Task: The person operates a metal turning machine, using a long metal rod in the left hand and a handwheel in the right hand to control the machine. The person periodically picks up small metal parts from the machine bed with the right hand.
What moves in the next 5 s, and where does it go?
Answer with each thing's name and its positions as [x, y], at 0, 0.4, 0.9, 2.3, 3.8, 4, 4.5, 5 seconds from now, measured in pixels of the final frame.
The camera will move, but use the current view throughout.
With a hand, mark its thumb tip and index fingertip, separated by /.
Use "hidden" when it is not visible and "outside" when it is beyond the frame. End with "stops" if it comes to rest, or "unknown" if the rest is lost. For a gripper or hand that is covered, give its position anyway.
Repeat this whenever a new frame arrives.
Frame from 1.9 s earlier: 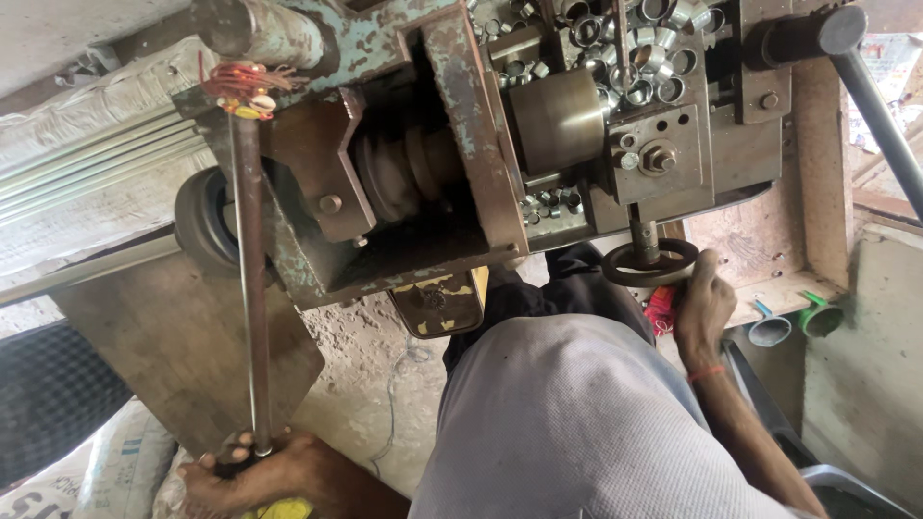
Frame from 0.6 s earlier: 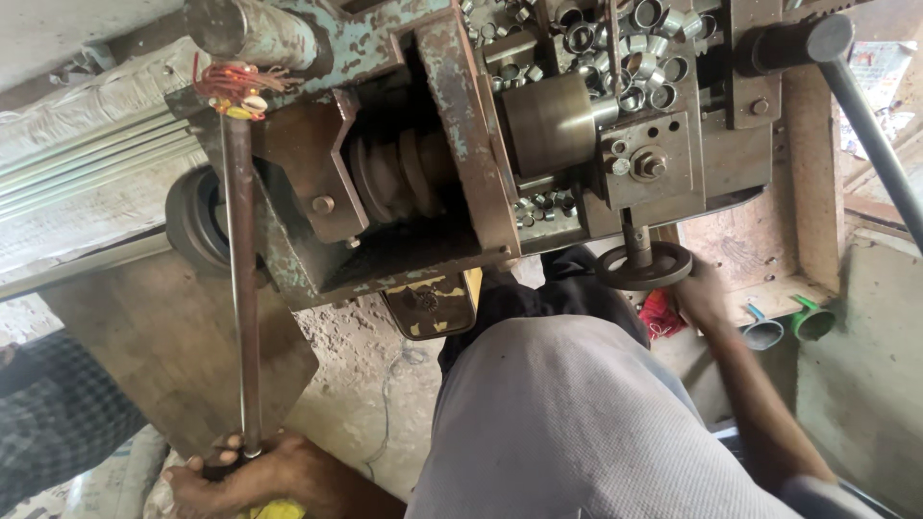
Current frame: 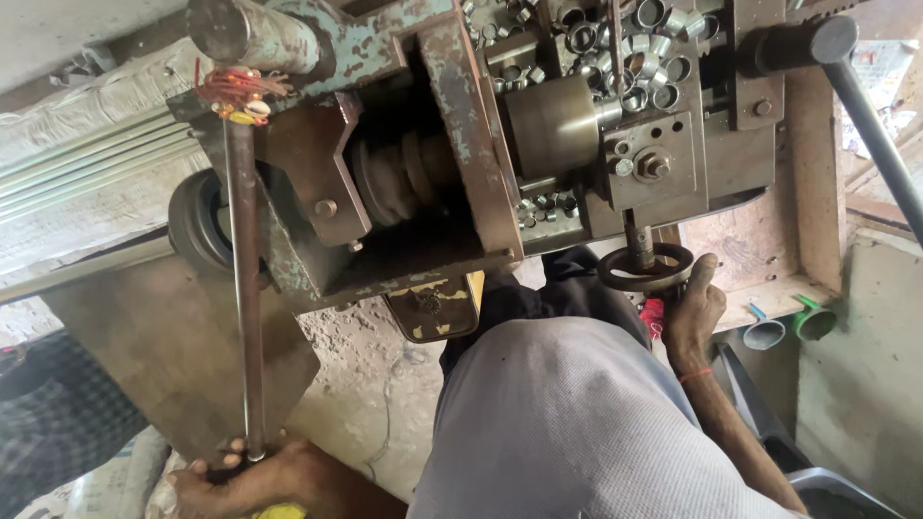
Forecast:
right hand: [714, 254]/[668, 286] [713, 258]/[676, 292] [666, 282]/[659, 276] [714, 253]/[666, 271] [614, 288]/[613, 276] [651, 272]/[643, 261] [713, 257]/[670, 272] [684, 267]/[663, 297]

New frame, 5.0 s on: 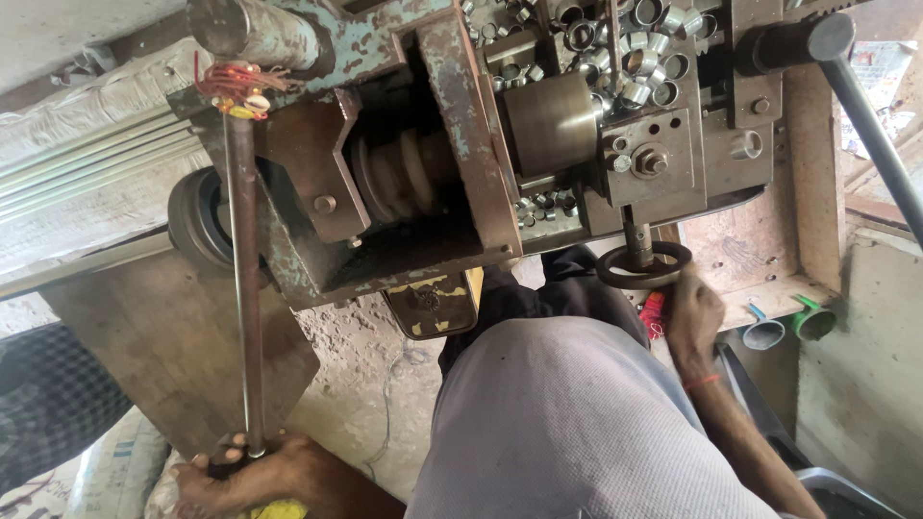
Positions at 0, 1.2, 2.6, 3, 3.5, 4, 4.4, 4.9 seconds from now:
right hand: [684, 268]/[663, 298] [652, 276]/[646, 261] [651, 271]/[644, 257] [637, 275]/[627, 268] [659, 274]/[647, 258] [718, 257]/[671, 272] [724, 248]/[687, 293] [661, 271]/[660, 265]

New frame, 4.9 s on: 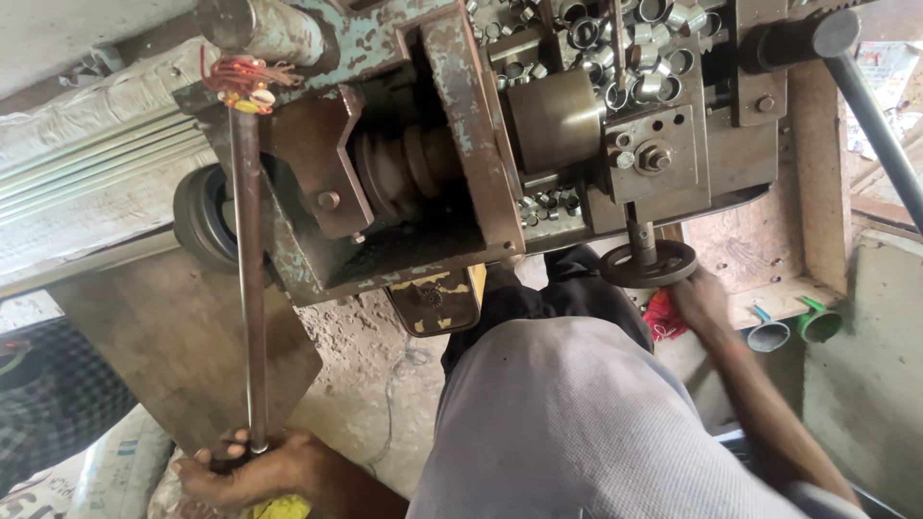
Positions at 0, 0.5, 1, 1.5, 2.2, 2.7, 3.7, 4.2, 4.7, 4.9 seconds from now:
left hand: [178, 468]/[205, 459] [192, 467]/[215, 454] [179, 464]/[204, 458] [184, 466]/[210, 455] [180, 466]/[207, 451] [195, 466]/[220, 452] [181, 462]/[206, 454] [181, 461]/[207, 449] [198, 464]/[218, 452] [193, 464]/[217, 451]
right hand: [666, 271]/[664, 265] [634, 264]/[623, 266] [624, 277]/[624, 275] [719, 254]/[675, 285] [663, 269]/[659, 261] [632, 263]/[632, 249] [724, 244]/[680, 283] [601, 280]/[606, 275] [630, 275]/[618, 262] [640, 266]/[633, 244]

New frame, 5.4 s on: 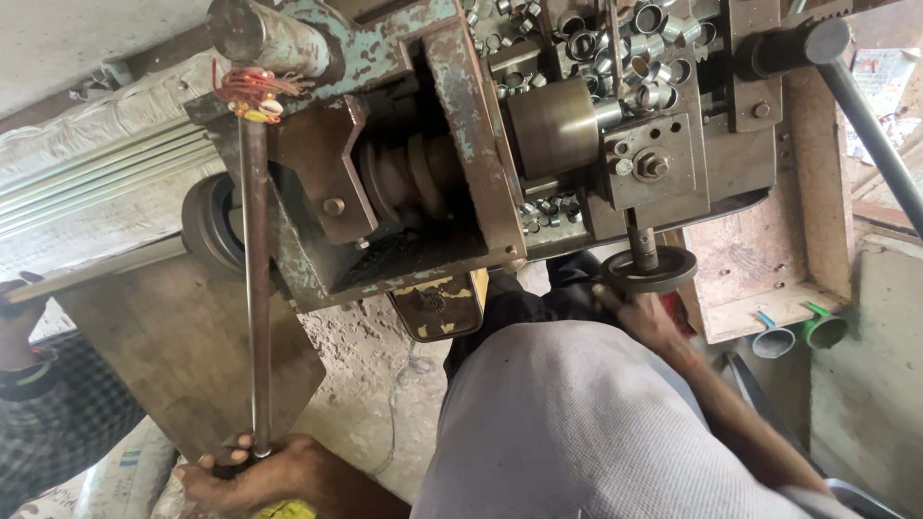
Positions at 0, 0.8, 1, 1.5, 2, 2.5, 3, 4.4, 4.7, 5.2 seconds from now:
long metal lever rod: [257, 280] [255, 280] [258, 275] [250, 279] [256, 279] [269, 268] [268, 269] [291, 261] stops
dark metal handwheel: [649, 270] [647, 267] [651, 263] [643, 264] [640, 263] [627, 259] [612, 246] [623, 255] stops
bunch of small metal rings: [646, 68] [646, 68] [646, 68] [646, 68] [646, 68] [646, 68] [646, 68] [628, 23] [633, 28] [633, 38]
left hand: [179, 473]/[205, 465] [186, 473]/[206, 464] [186, 468]/[209, 457] [179, 473]/[198, 460] [181, 462]/[199, 452] [252, 444]/[264, 440] [305, 416]/[321, 408] [327, 390]/[350, 367] stops
right hand: [614, 284]/[617, 289] [722, 248]/[685, 293] [721, 253]/[686, 298] [661, 288]/[655, 285] [659, 289]/[652, 297] [621, 297]/[615, 290] [603, 267]/[586, 255] [686, 64]/outside [677, 78]/outside [654, 52]/outside

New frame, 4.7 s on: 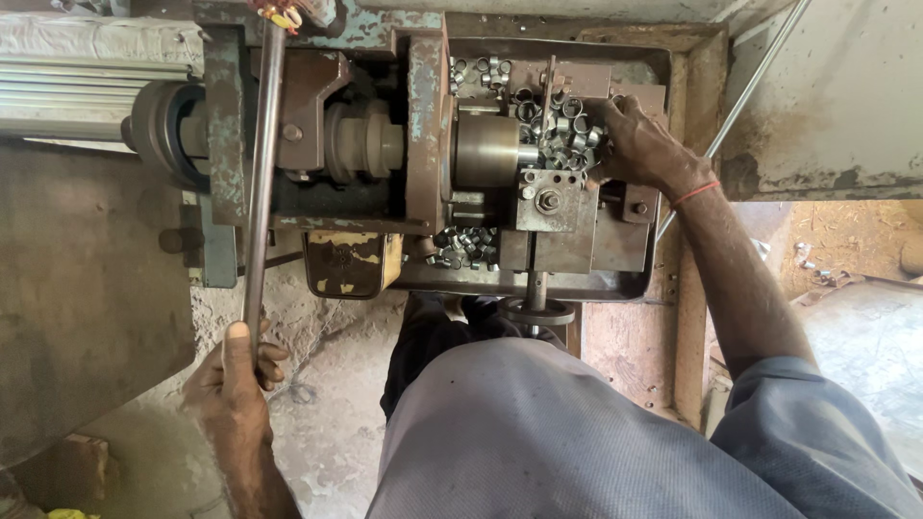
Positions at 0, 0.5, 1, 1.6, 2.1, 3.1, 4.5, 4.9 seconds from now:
small shiny metal ring: hidden hidden hidden [583, 138] [608, 146] [573, 246] stops
left hand: [236, 333]/[262, 332] [235, 330]/[261, 338] [240, 329]/[270, 347] [238, 331]/[265, 344] [234, 342]/[258, 352] [228, 335]/[254, 350] stops
right hand: [589, 181]/[588, 105] [575, 159]/[556, 109] [578, 157]/[562, 123] [583, 152]/[573, 127] [623, 145]/[638, 120] [565, 260]/[571, 240] [571, 154]/[570, 133] [589, 177]/[582, 131]

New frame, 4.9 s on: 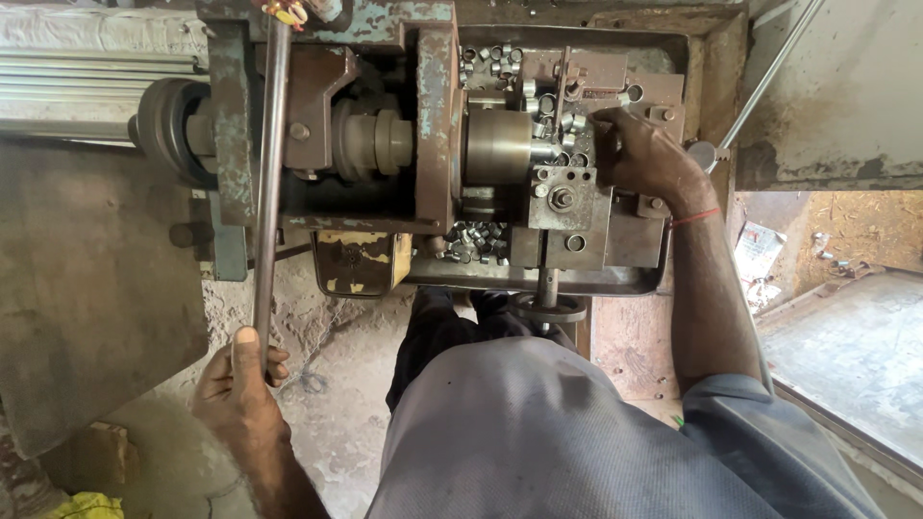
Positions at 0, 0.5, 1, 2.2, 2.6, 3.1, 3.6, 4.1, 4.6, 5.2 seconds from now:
long metal lever rod: [268, 202] [264, 202] [266, 200] [265, 203] [268, 207] [266, 207] [263, 206] [255, 198] [238, 181] [279, 207]
small shiny metal ring: [575, 242] [575, 242] [575, 242] [575, 242] [575, 242] [575, 242] [575, 242] [575, 242] [569, 238] [600, 281]
bunch of small metal rings: [573, 136] [560, 132] [561, 136] [562, 135] [553, 120] hidden hidden hidden hidden hidden
left hand: [243, 335]/[259, 340] [240, 337]/[257, 346] [238, 337]/[259, 348] [243, 338]/[255, 345] [242, 339]/[260, 349] [241, 342]/[257, 350] [236, 343]/[254, 349] [225, 336]/[246, 348] [217, 332]/[241, 347] [412, 317]/[408, 300]
right hand: [601, 169]/[594, 121] [563, 132]/[569, 106] [572, 127]/[559, 117] [562, 136]/[559, 113] [569, 120]/[554, 119] [558, 135]/[543, 132] [560, 134]/[548, 112] [582, 144]/[574, 135] [551, 254]/[566, 230] [591, 295]/[592, 265]

